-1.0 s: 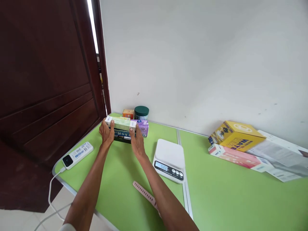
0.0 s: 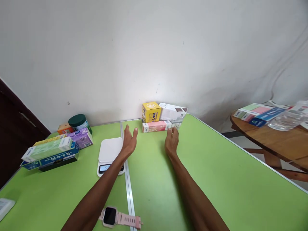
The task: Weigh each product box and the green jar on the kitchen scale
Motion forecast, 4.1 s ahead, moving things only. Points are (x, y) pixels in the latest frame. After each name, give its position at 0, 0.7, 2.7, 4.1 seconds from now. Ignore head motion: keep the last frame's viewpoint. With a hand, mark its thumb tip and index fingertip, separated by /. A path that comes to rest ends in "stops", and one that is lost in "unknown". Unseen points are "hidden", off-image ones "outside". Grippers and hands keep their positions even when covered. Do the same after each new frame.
pink toothpaste box: (156, 126) (154, 130) (111, 147) (61, 134)
left hand: (135, 128)/(127, 125) (148, 126)/(142, 127) (88, 154)/(91, 147) (45, 131)/(46, 132)

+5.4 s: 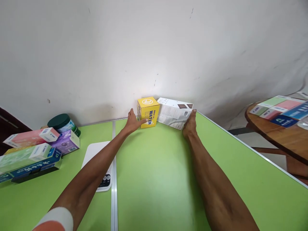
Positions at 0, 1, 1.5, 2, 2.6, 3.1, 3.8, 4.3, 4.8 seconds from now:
large white product box: (174, 113) (182, 155) (175, 198) (94, 152) (95, 150) (95, 150) (80, 159) (12, 195) (6, 192)
left hand: (150, 120)/(134, 108) (140, 156)/(131, 137) (146, 205)/(142, 165) (62, 166)/(74, 147) (57, 165)/(73, 152) (58, 164)/(78, 156) (40, 159)/(65, 146) outside/(1, 184) outside
right hand: (197, 110)/(181, 107) (180, 173)/(198, 174) (173, 223)/(190, 186) (95, 164)/(109, 141) (117, 157)/(124, 143) (125, 158)/(124, 150) (83, 165)/(97, 148) (12, 209)/(43, 167) (15, 215)/(41, 171)

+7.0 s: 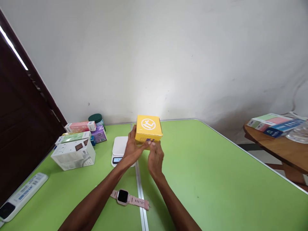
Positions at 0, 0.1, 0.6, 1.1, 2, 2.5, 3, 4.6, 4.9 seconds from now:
large white product box: (74, 155) (74, 155) (74, 155) (74, 155) (74, 155) (74, 155) (74, 155) (77, 155) (83, 154)
yellow WATER box: (149, 131) (136, 129) (122, 134) (124, 136) (124, 136) (124, 133) (72, 168) hidden (55, 172)
right hand: (153, 142)/(148, 141) (141, 140)/(138, 138) (127, 140)/(126, 138) (146, 143)/(143, 145) (144, 143)/(141, 141) (127, 137)/(126, 134) (76, 178)/(83, 157) (79, 159)/(89, 148) (87, 159)/(98, 148)

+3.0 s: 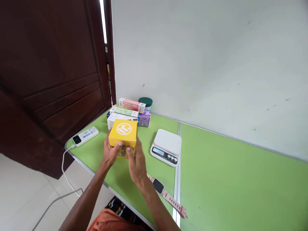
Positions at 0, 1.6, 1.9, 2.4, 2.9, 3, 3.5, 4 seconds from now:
large white product box: (118, 119) (126, 126) (133, 129) (176, 131) stops
yellow WATER box: (124, 136) hidden (107, 131) stops
right hand: (128, 147)/(134, 132) (127, 131)/(136, 125) (137, 135)/(147, 130) (184, 135)/(195, 125) (190, 135)/(195, 126) (203, 141)/(197, 137) (204, 148)/(192, 146) (203, 148)/(199, 142)

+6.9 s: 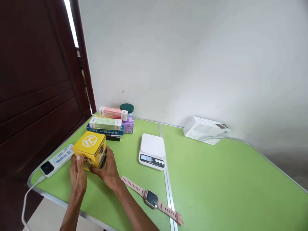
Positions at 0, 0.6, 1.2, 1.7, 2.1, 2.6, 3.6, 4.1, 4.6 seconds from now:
yellow WATER box: (90, 150) (157, 129) (157, 133) (157, 133) (157, 133) (164, 131) (244, 138) (236, 136) (236, 136)
left hand: (78, 154)/(82, 148) (156, 136)/(150, 130) (148, 133)/(146, 129) (133, 134)/(134, 135) (138, 132)/(134, 128) (174, 131)/(163, 123) (204, 141)/(188, 127) (202, 145)/(187, 132) (199, 170)/(182, 146)
right hand: (89, 170)/(103, 146) (155, 143)/(161, 130) (170, 144)/(172, 134) (188, 148)/(183, 146) (179, 146)/(181, 140) (159, 139)/(171, 123) (240, 135)/(260, 143) (242, 147)/(239, 150) (202, 156)/(201, 151)

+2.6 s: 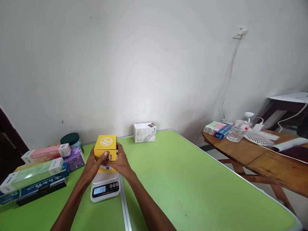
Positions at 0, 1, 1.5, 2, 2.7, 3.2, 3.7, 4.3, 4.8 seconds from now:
light green toothpaste box: (33, 175) (33, 175) (33, 175) (33, 175) (41, 172) (91, 162) (104, 170) stops
yellow WATER box: (106, 151) (165, 130) (161, 131) stops
left hand: (108, 150)/(104, 143) (145, 143)/(134, 136) (145, 147)/(134, 140) (135, 178)/(124, 159) (20, 182)/(12, 181) (78, 184)/(66, 168) (90, 187)/(87, 173) (75, 180)/(77, 172) (79, 183)/(77, 172)
right hand: (101, 163)/(111, 141) (160, 130)/(172, 130) (163, 138)/(165, 140) (137, 161)/(140, 155) (44, 174)/(59, 161) (103, 167)/(112, 155) (117, 171)/(120, 163) (128, 169)/(128, 164) (123, 170)/(126, 163)

